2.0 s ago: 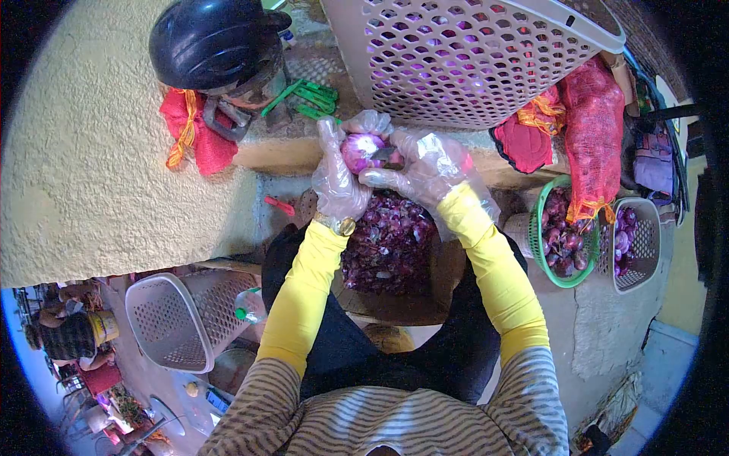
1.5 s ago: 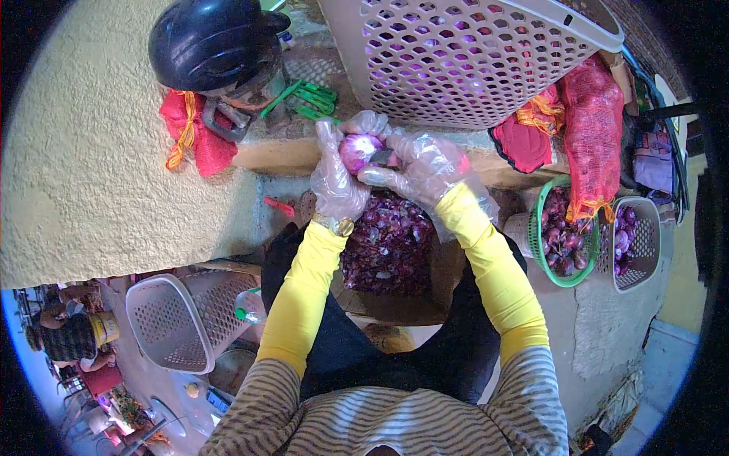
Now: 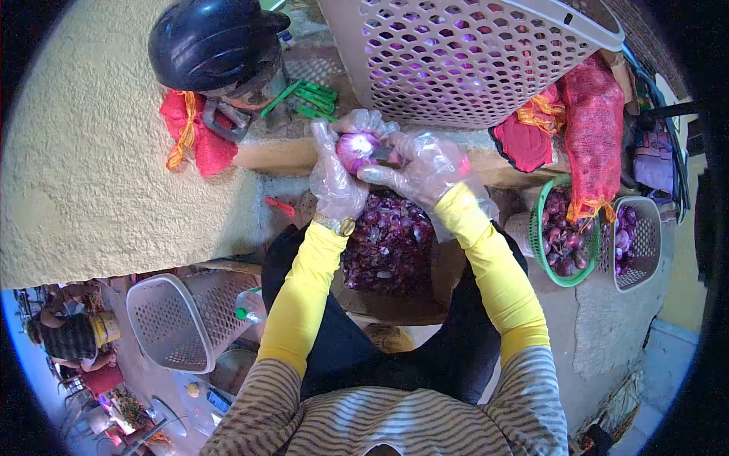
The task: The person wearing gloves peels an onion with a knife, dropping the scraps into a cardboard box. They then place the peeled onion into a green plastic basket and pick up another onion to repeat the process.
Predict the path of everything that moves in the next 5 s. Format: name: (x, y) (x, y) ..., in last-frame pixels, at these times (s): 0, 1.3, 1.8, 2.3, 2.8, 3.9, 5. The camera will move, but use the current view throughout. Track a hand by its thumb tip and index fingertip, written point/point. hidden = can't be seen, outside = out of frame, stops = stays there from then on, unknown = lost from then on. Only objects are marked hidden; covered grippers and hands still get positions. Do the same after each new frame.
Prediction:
peeled purple onion: (357, 152) (359, 152) (362, 150) (355, 155) (367, 171) stops
small pink-handled knife: (399, 155) (399, 165) (399, 159) (407, 170) stops
left hand: (310, 125)/(359, 122) (314, 121)/(357, 128) (319, 125)/(363, 118) (314, 130)/(364, 120) (332, 147)/(381, 140) (337, 144)/(384, 136) (335, 142)/(381, 134)
right hand: (363, 177)/(381, 143) (369, 188)/(397, 166) (366, 173)/(396, 162) (378, 192)/(400, 165) (374, 201)/(380, 152) (380, 187)/(401, 183) (383, 181)/(401, 181)

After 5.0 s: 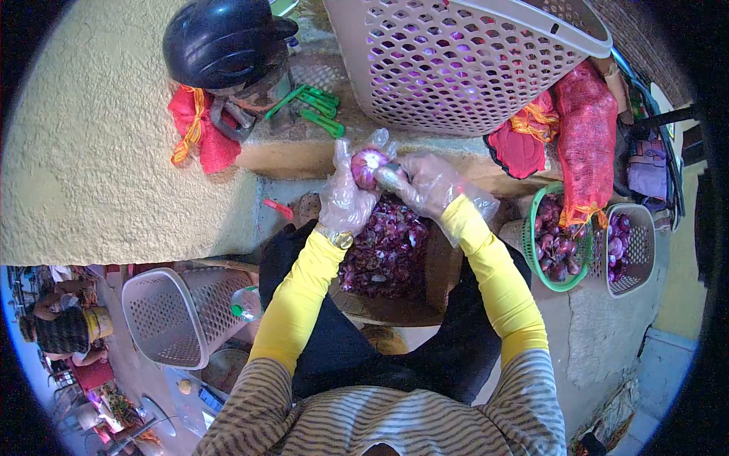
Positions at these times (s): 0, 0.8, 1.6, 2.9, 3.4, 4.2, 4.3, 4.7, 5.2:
left hand: (336, 143)/(379, 137) (337, 143)/(381, 142) (337, 141)/(368, 129) (335, 141)/(366, 126) (335, 142)/(368, 126) (349, 140)/(387, 141) stops
right hand: (380, 180)/(397, 181) (373, 193)/(400, 173) (373, 188)/(406, 176) (372, 186)/(400, 170) (368, 179)/(396, 172) (378, 199)/(391, 155) (378, 197)/(392, 157) (375, 199)/(390, 159) (376, 197)/(401, 168)

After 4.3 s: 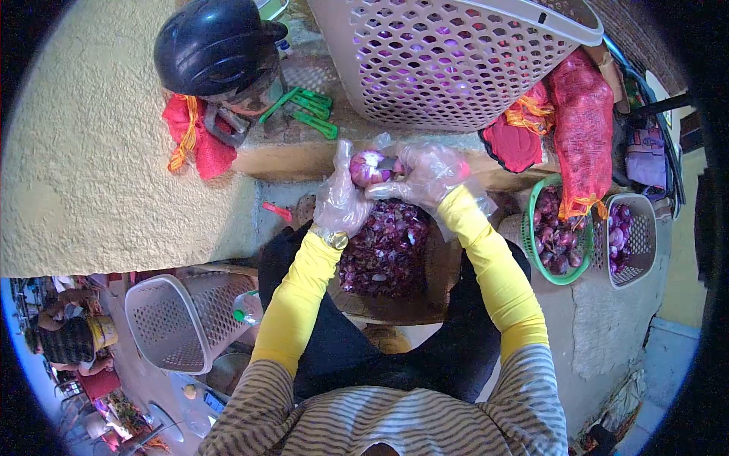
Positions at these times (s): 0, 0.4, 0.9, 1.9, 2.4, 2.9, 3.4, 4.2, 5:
peeled purple onion: (369, 168) (366, 168) (368, 168) (368, 169) (365, 167) (365, 167) (360, 174) (354, 183) (366, 176)
small pink-handled knife: (404, 165) (400, 172) (403, 167) (403, 166) (397, 176) (398, 173) (394, 205) (398, 200) (400, 183)
left hand: (338, 143)/(377, 145) (337, 142)/(376, 145) (336, 143)/(379, 144) (336, 143)/(377, 143) (332, 141)/(377, 137) (334, 142)/(378, 138) (326, 149)/(368, 143) (327, 160)/(363, 151) (330, 159)/(361, 142)
right hand: (371, 197)/(384, 156) (368, 199)/(383, 158) (370, 196)/(394, 167) (367, 193)/(393, 166) (370, 194)/(396, 174) (367, 182)/(391, 167) (372, 222)/(390, 201) (368, 219)/(401, 202) (362, 204)/(401, 189)

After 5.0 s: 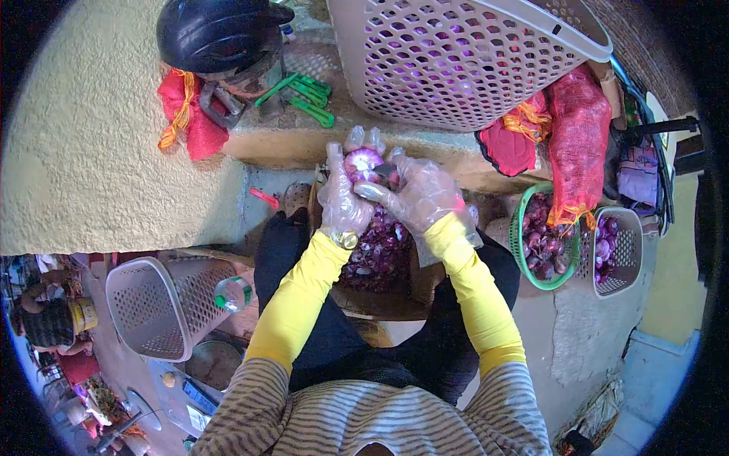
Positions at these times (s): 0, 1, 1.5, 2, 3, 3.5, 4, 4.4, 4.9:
peeled purple onion: (363, 166) (359, 164) (359, 163) (365, 156) (368, 185) (367, 185) (366, 185) (365, 184) (364, 178)
small pink-handled knife: (398, 176) (397, 171) (397, 171) (421, 163) (393, 190) stops
left hand: (327, 146)/(360, 132) (323, 144)/(355, 131) (324, 144)/(357, 126) (333, 134)/(370, 126) (357, 144)/(387, 172) (357, 143)/(387, 174) (357, 145)/(384, 175) (357, 147)/(388, 169) (349, 140)/(387, 161)
right hand: (358, 194)/(398, 182) (359, 188)/(389, 171) (362, 185)/(388, 169) (398, 162)/(406, 166) (363, 210)/(378, 179) (365, 209)/(375, 176) (364, 207)/(376, 177) (365, 202)/(375, 172) (366, 208)/(387, 187)

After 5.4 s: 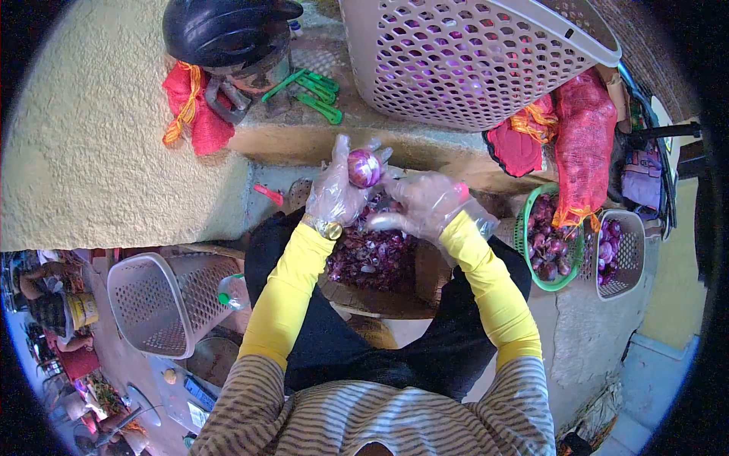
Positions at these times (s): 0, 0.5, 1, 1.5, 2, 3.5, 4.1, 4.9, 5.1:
unpeeled red onion: hidden hidden hidden hidden hidden (368, 154) (357, 155) (366, 158) (348, 152)
small pink-handled knife: (399, 201) (403, 174) (402, 167) (399, 173) (401, 169) (410, 159) (414, 163) (413, 159) (415, 190)
left hand: (337, 137)/(375, 143) (344, 139)/(376, 141) (336, 137)/(373, 132) (335, 135)/(374, 127) (325, 137)/(365, 125) (342, 133)/(372, 131) (330, 134)/(358, 130) (339, 133)/(372, 137) (317, 133)/(355, 137)
right hand: (372, 222)/(395, 200) (369, 201)/(399, 176) (366, 188)/(390, 162) (368, 180)/(387, 170) (369, 183)/(393, 168) (386, 161)/(395, 161) (404, 148)/(396, 151) (395, 149)/(393, 153) (408, 146)/(396, 153)

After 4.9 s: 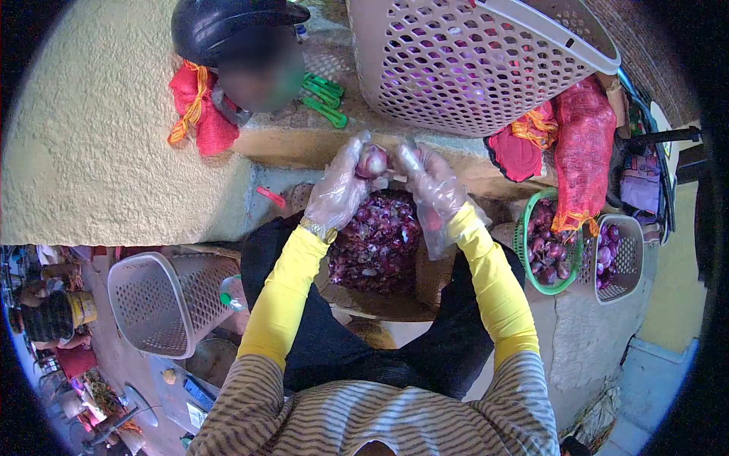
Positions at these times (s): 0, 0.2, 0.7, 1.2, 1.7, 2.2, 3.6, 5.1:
unpeeled red onion: (371, 162) (353, 155) (353, 156) (378, 192) (382, 194) (377, 190) (384, 177) (387, 179)
small pink-handled knife: (417, 163) (419, 194) (422, 189) (415, 185) (410, 190) (407, 195) (409, 179) (419, 177)
left hand: (346, 137)/(378, 142) (324, 136)/(360, 141) (334, 136)/(358, 136) (367, 153)/(391, 182) (373, 151)/(372, 191) (367, 152)/(376, 182) (371, 161)/(377, 158) (365, 144)/(399, 165)
right hand: (400, 153)/(398, 158) (412, 150)/(401, 157) (416, 158)/(402, 159) (388, 219)/(415, 186) (385, 217)/(407, 188) (385, 209)/(390, 177) (378, 206)/(397, 171) (393, 207)/(420, 180)

